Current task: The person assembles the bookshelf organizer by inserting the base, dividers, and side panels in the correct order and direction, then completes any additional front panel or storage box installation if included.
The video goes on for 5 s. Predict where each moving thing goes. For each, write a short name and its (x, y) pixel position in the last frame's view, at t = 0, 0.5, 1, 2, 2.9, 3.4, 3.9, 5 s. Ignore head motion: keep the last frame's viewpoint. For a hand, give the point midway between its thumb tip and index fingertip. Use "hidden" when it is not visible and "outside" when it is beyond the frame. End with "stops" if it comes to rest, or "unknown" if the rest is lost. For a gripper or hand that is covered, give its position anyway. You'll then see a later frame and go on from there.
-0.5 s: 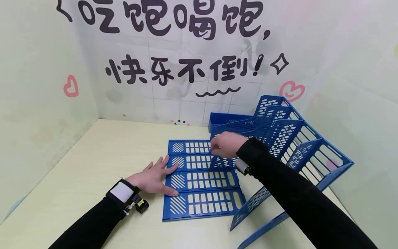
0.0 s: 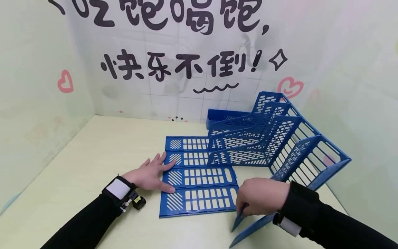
right hand: (234, 217) (242, 198) (236, 181) (229, 190) (257, 218) (248, 200) (240, 197) (221, 200)

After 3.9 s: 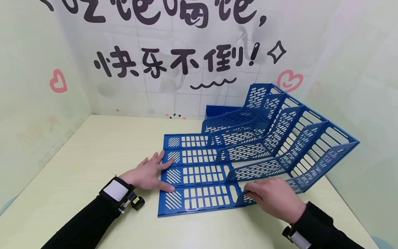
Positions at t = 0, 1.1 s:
right hand: (240, 195) (221, 200)

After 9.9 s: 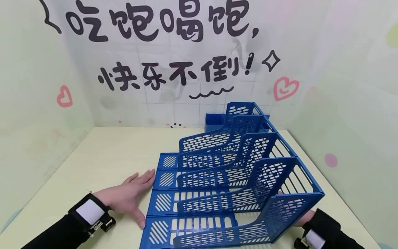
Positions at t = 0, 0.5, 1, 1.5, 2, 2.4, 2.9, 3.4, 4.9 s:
blue file rack base with dividers: hidden (252, 172) (254, 176) (253, 175) (239, 172) (229, 170) (213, 172) (208, 174) (203, 184)
blue slotted back panel: (190, 194) (188, 194) (188, 194) (186, 192) (177, 154) (189, 117) (198, 108) (201, 108) (205, 112)
left hand: (147, 198) (148, 197) (150, 192) (149, 178) (135, 160) (148, 153) (160, 140) (155, 139) (159, 79)

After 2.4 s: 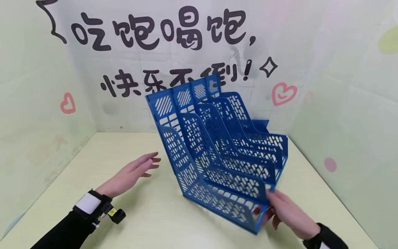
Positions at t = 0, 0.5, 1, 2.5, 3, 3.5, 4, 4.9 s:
blue file rack base with dividers: (230, 173) (214, 175) (209, 176) (204, 186) stops
blue slotted back panel: (190, 121) (199, 112) (201, 112) (205, 116) (205, 116) (205, 118) (203, 122) (203, 128)
left hand: (150, 157) (161, 143) (157, 143) (161, 84) (161, 86) (163, 86) (160, 93) (160, 103)
right hand: (254, 193) (213, 227) (219, 222) (242, 88) (240, 90) (241, 91) (237, 97) (238, 105)

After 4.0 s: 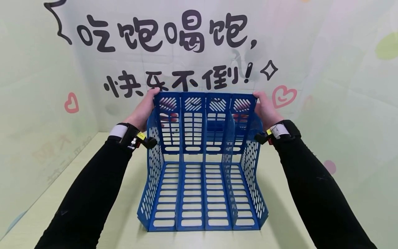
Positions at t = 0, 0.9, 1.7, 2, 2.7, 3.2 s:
blue slotted back panel: (205, 123) (204, 128) (206, 134) stops
left hand: (162, 94) (163, 103) unknown
right hand: (238, 99) (239, 107) (241, 111) (240, 109) (237, 115) (257, 161)

